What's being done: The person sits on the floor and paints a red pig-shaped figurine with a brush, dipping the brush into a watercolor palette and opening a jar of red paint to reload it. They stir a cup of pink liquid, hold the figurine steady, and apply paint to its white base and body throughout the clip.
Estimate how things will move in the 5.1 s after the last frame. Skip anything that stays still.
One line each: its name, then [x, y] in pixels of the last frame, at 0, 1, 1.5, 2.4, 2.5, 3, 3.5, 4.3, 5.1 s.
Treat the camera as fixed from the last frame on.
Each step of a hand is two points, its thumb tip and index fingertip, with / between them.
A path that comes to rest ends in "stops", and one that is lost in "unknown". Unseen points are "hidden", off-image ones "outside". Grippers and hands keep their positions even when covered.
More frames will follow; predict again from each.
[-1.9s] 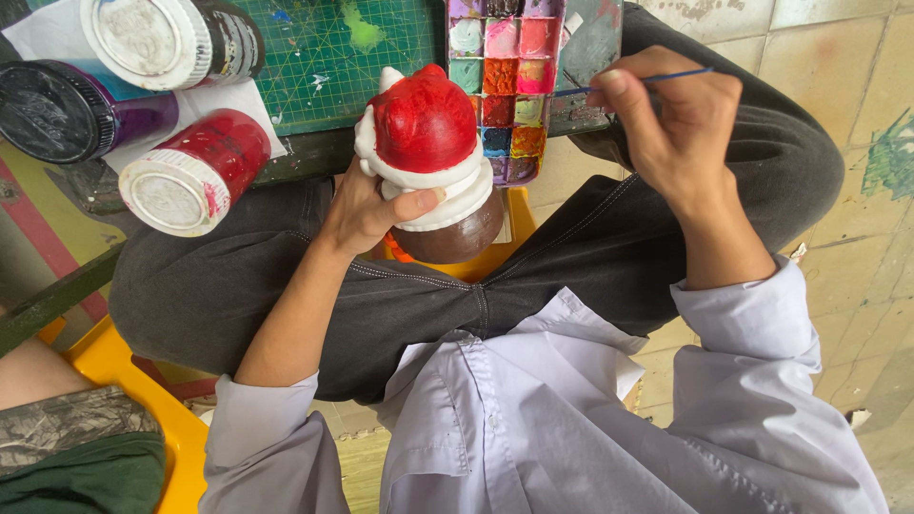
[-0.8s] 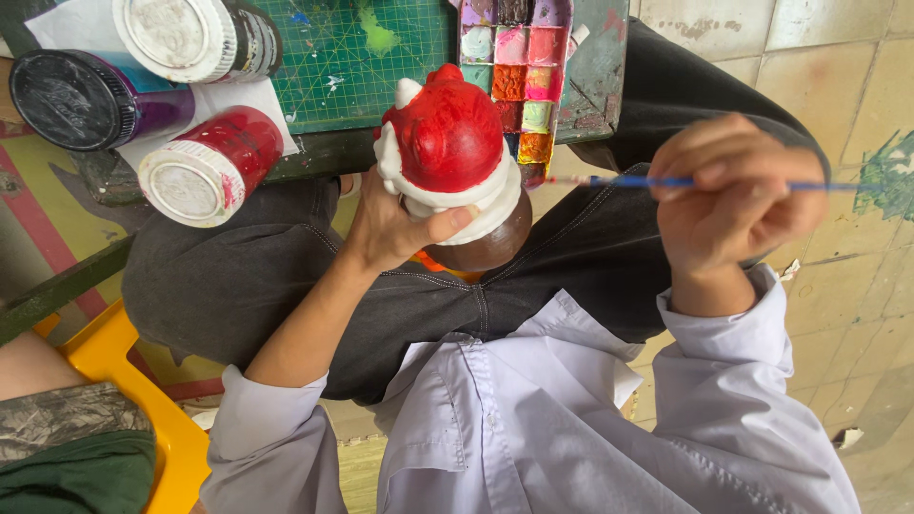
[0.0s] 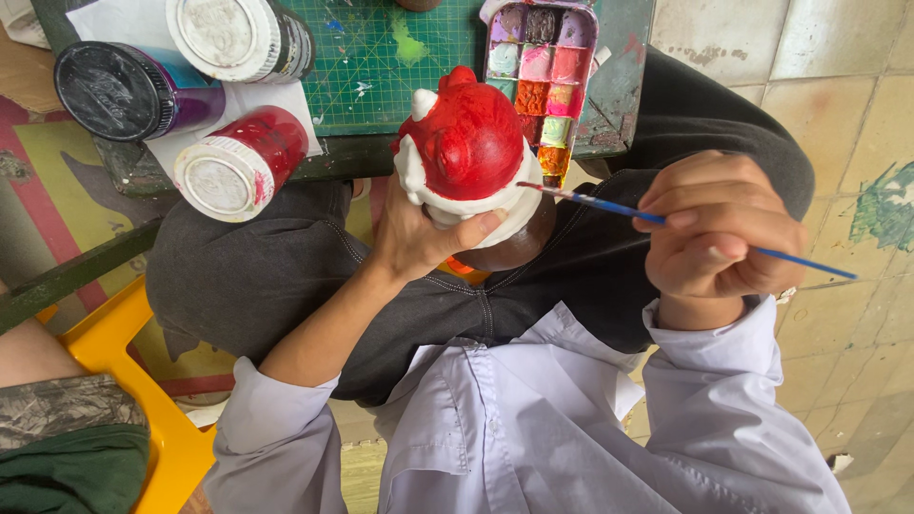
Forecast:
red and white pig figurine: [471, 163] [451, 158] [445, 155] [444, 145] [444, 140] [447, 136] [449, 133] [452, 136] [439, 163]
thin blue paintbrush: [683, 228] [632, 248] [599, 276] [545, 295] [586, 275] [537, 279] [572, 283] [615, 189] [711, 165]
left hand: [492, 227]/[463, 126] [477, 222]/[424, 112] [485, 218]/[424, 112] [493, 195]/[428, 115] [494, 193]/[433, 121] [507, 179]/[417, 99] [512, 184]/[404, 91] [509, 196]/[396, 100] [479, 218]/[430, 144]
right hand: [715, 255]/[680, 212] [630, 280]/[621, 236] [585, 314]/[597, 263] [513, 324]/[534, 274] [550, 313]/[566, 259] [510, 302]/[533, 257] [540, 305]/[556, 260] [655, 182]/[632, 177] [742, 145]/[712, 145]

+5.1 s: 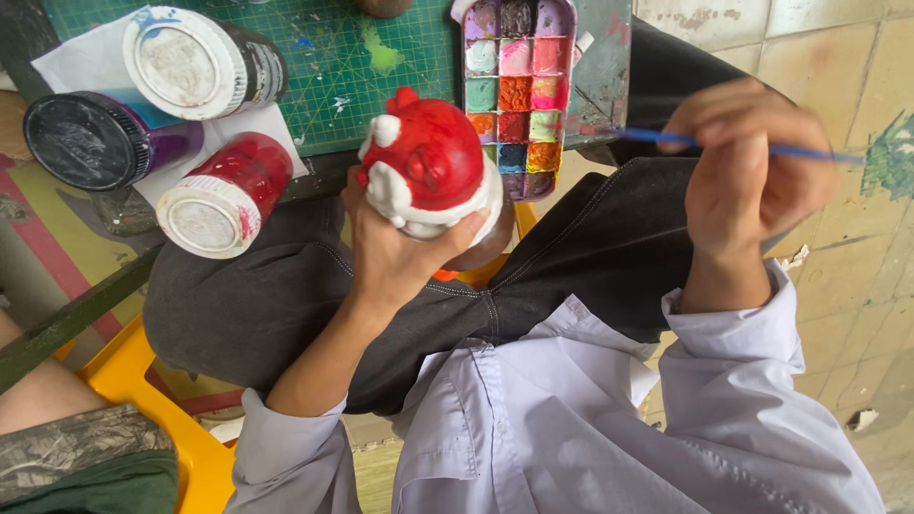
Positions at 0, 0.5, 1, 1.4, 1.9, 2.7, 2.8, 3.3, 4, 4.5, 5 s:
red and white pig figurine: [431, 168] [451, 164] [452, 163] [448, 165] [444, 167] [445, 168] [444, 168] [440, 174] [440, 173] [443, 171] [440, 181]
thin blue paintbrush: [714, 144] [561, 292] [583, 296] [558, 289] [614, 276] [576, 285] [584, 284] [603, 280] [620, 291] [607, 297] [646, 283]
left hand: [478, 220]/[421, 150] [504, 219]/[452, 158] [504, 221]/[453, 159] [504, 223]/[455, 156] [499, 224]/[451, 154] [491, 228]/[443, 148] [491, 227]/[407, 131] [483, 231]/[396, 130] [487, 230]/[396, 126] [491, 226]/[410, 130] [479, 240]/[413, 136]
right hand: [745, 121]/[713, 122] [544, 326]/[553, 276] [556, 324]/[567, 283] [544, 310]/[553, 264] [605, 298]/[600, 261] [556, 298]/[562, 259] [568, 292]/[570, 257] [588, 288]/[592, 254] [593, 325]/[589, 275] [574, 322]/[581, 283] [633, 318]/[612, 274]

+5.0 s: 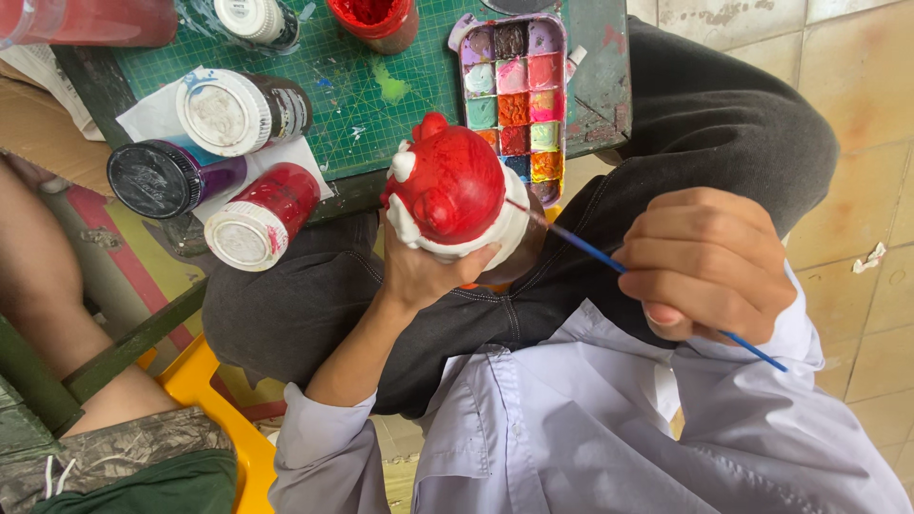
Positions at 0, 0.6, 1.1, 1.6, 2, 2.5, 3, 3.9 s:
red and white pig figurine: [457, 194] [468, 211] [470, 214] [469, 218] [471, 214] [430, 205] [450, 213] [456, 213]
thin blue paintbrush: [643, 283] [668, 256] [631, 217] [672, 208] [653, 252] [597, 134] [563, 137] [570, 117]
left hand: [496, 249]/[430, 154] [468, 271]/[458, 157] [463, 277]/[463, 168] [463, 282]/[476, 195] [468, 281]/[464, 160] [439, 258]/[414, 163] [463, 257]/[450, 176] [469, 255]/[454, 176]
right hand: [628, 317]/[611, 276] [705, 283]/[660, 241] [664, 214]/[628, 205] [726, 198]/[679, 192] [685, 263]/[646, 236] [595, 123]/[608, 128] [551, 139]/[567, 132] [558, 111]/[571, 106]

